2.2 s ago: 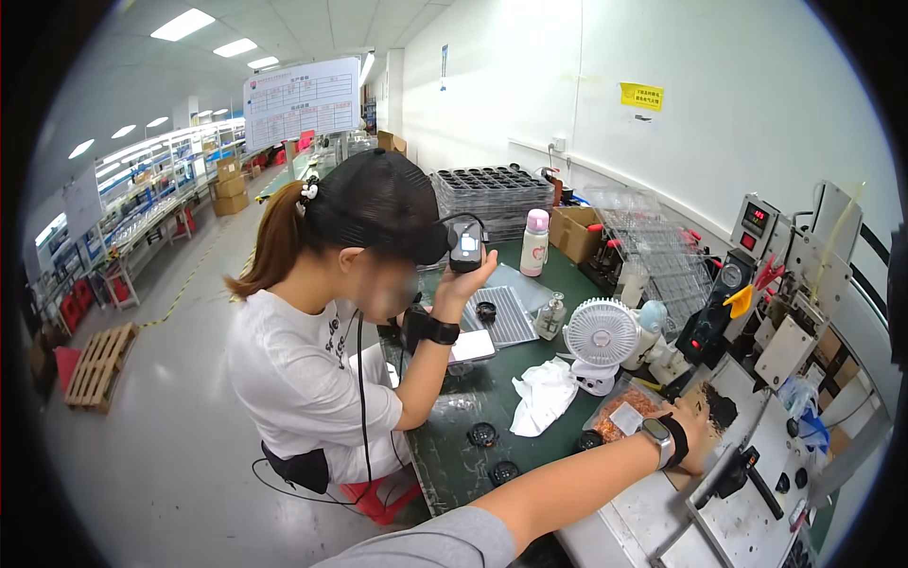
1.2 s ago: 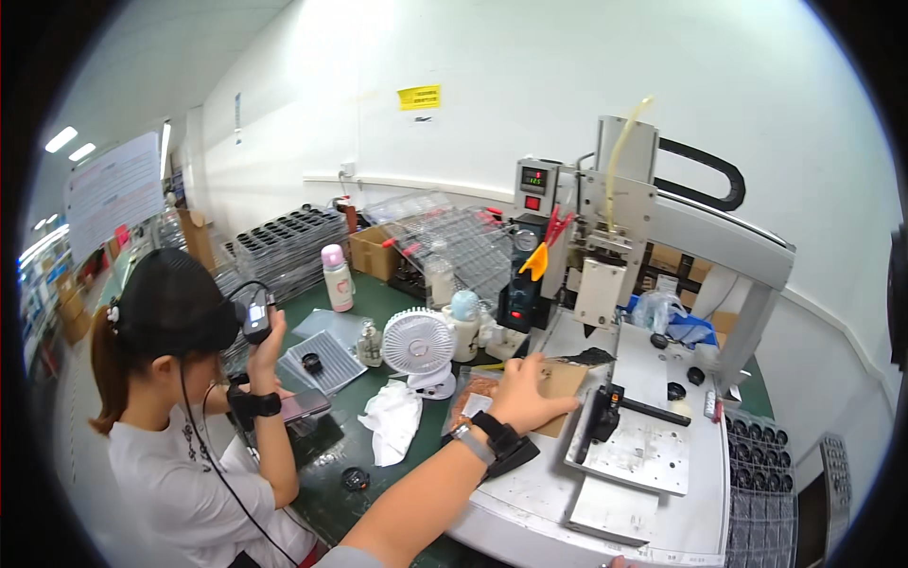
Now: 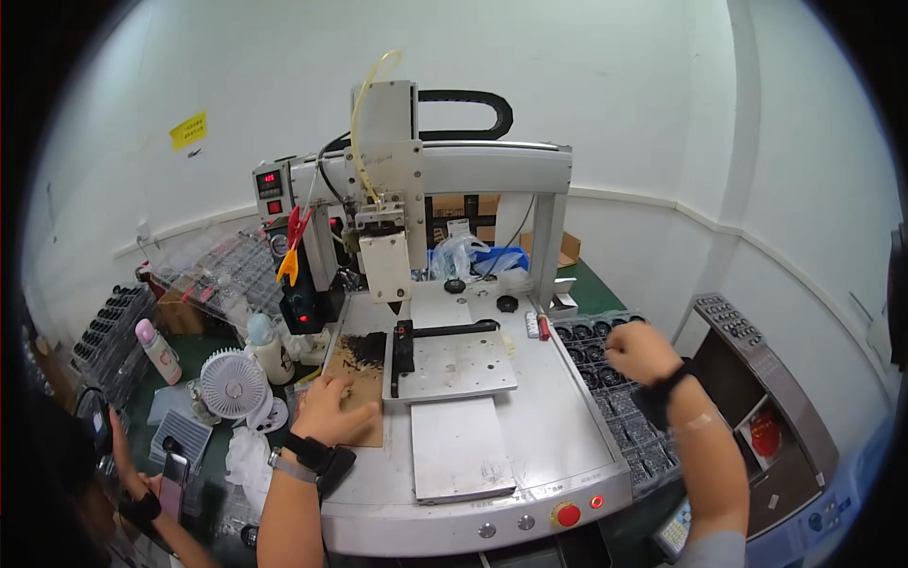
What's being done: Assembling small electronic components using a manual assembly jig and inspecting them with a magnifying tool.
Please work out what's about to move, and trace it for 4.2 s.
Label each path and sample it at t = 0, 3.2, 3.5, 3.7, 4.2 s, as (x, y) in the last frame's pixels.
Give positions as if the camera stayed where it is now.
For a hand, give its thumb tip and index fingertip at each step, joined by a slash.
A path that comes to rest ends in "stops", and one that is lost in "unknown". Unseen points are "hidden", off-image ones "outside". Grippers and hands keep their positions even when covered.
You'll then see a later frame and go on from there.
left hand: (372, 412)/(346, 386) (442, 409)/(432, 397) (496, 415)/(472, 359) (493, 434)/(516, 397) (467, 418)/(477, 421)

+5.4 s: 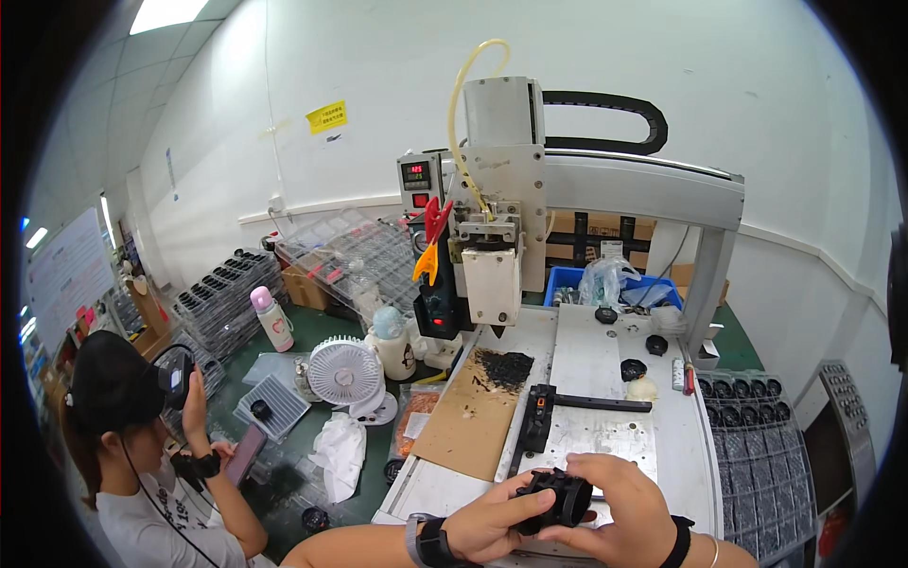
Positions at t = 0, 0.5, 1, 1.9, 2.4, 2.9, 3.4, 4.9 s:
stack of black watch cases: (553, 501) (556, 504) (553, 521) (551, 529) (541, 531) (544, 528) (685, 397) hidden
left hand: (545, 492)/(573, 482) (539, 501)/(565, 485) (550, 524)/(580, 488) (561, 550)/(585, 482) outside/(582, 475) outside/(577, 469) (531, 500)/(573, 455) (566, 404)/(548, 408)
right hand: (549, 534)/(576, 464) (555, 531)/(582, 471) (545, 552)/(555, 497) (541, 563)/(541, 509) (545, 560)/(531, 527) outside/(541, 512) (672, 434)/(684, 393) (588, 446)/(569, 419)

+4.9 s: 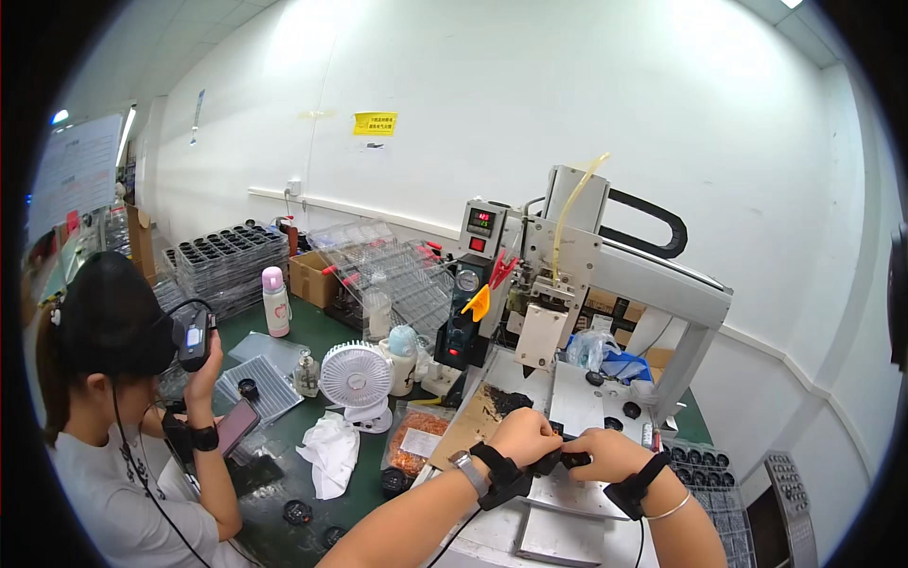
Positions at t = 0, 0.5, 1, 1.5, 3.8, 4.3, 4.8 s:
black watch case with orange button: (553, 430) (554, 406) (552, 409) (455, 503) hidden (316, 535) outside
black watch case with orange button: (297, 511) (297, 511) (297, 511) (297, 511) hidden hidden outside
black watch case with orange button: (333, 537) (333, 537) (333, 537) (333, 537) hidden hidden outside
black watch case with orange button: (575, 459) (578, 423) hidden hidden (560, 429) stops
left hand: (562, 440)/(545, 442) (559, 418)/(544, 417) (560, 420)/(544, 418) (472, 510)/(458, 500) (282, 523)/(319, 512) (306, 550)/(326, 519) outside/(374, 555)
right hand: (576, 476)/(561, 454) (574, 420)/(579, 413) (556, 431)/(564, 432) (568, 427)/(579, 423) unknown

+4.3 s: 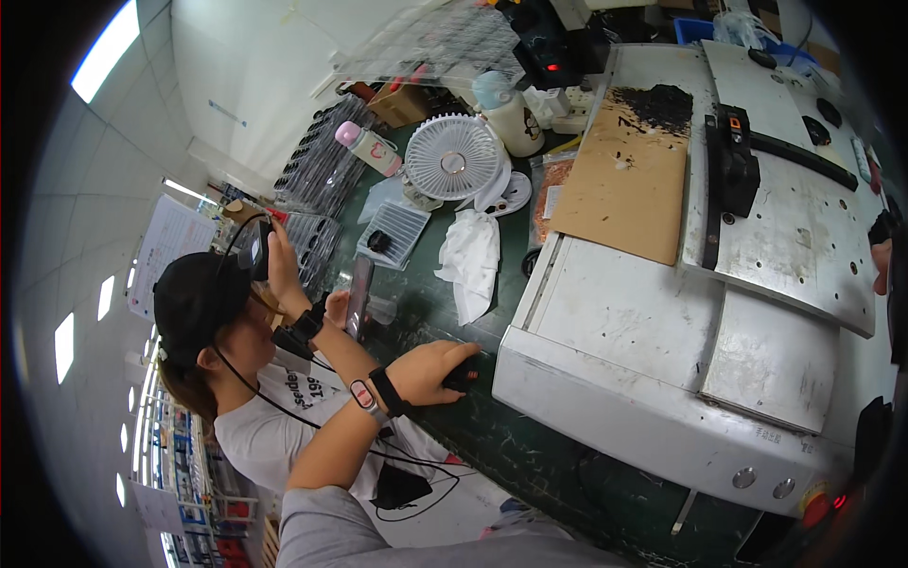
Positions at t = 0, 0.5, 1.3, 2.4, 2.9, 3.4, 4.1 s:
black watch case with orange button: (463, 375) (490, 441) (586, 529) (624, 516) (602, 518) (514, 508) (451, 455)
black watch case with orange button: hidden (480, 443) (573, 527) (613, 514) (592, 517) (505, 508) (445, 458)
black watch case with orange button: hidden (492, 445) (593, 537) (630, 523) (601, 523) (508, 508) (444, 451)
long clear plastic bag of small parts: hidden (394, 340) (394, 340) (409, 316) (453, 380) (453, 380) (449, 372)
left hand: (462, 394)/(477, 348) (501, 468)/(487, 405) (569, 557)/(604, 493) (481, 353)/(441, 339) (539, 500)/(536, 461) (522, 528)/(535, 467) (471, 472)/(456, 433)

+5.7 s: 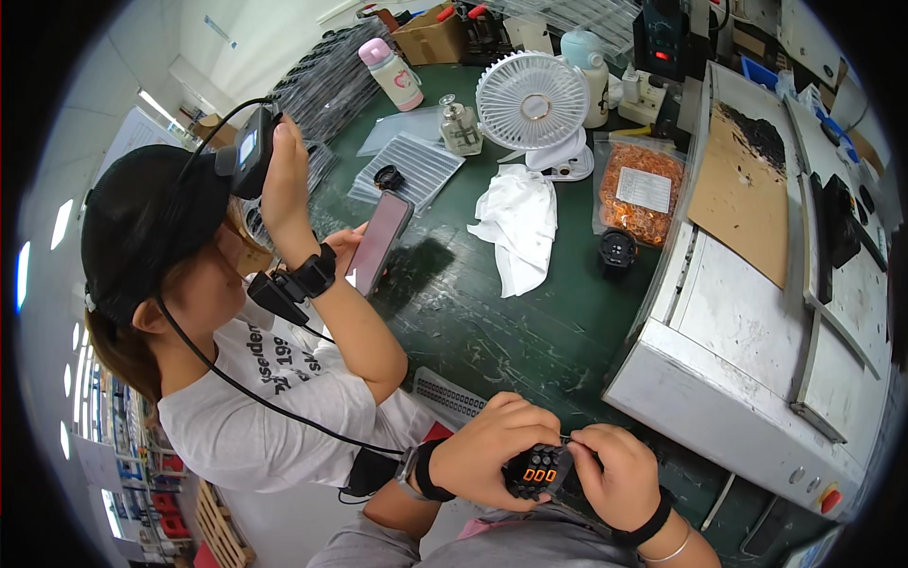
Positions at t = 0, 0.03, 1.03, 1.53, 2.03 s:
black watch case with orange button: (539, 470) (538, 470) (541, 495) (522, 489) (536, 477)
black watch case with orange button: (529, 469) (528, 469) (530, 495) (511, 486) (525, 476)
black watch case with orange button: (550, 471) (549, 472) (552, 495) (535, 492) (549, 479)
long clear plastic bag of small parts: (461, 405) (462, 405) (458, 422) (454, 439) (453, 444)
left hand: (542, 496)/(560, 447) (541, 497)/(561, 448) (540, 512)/(565, 472) (534, 520)/(561, 470) (544, 510)/(563, 458)
right hand: (576, 450)/(579, 435) (576, 451)/(578, 435) (575, 459)/(578, 453) (578, 471)/(573, 460) (580, 481)/(584, 473)

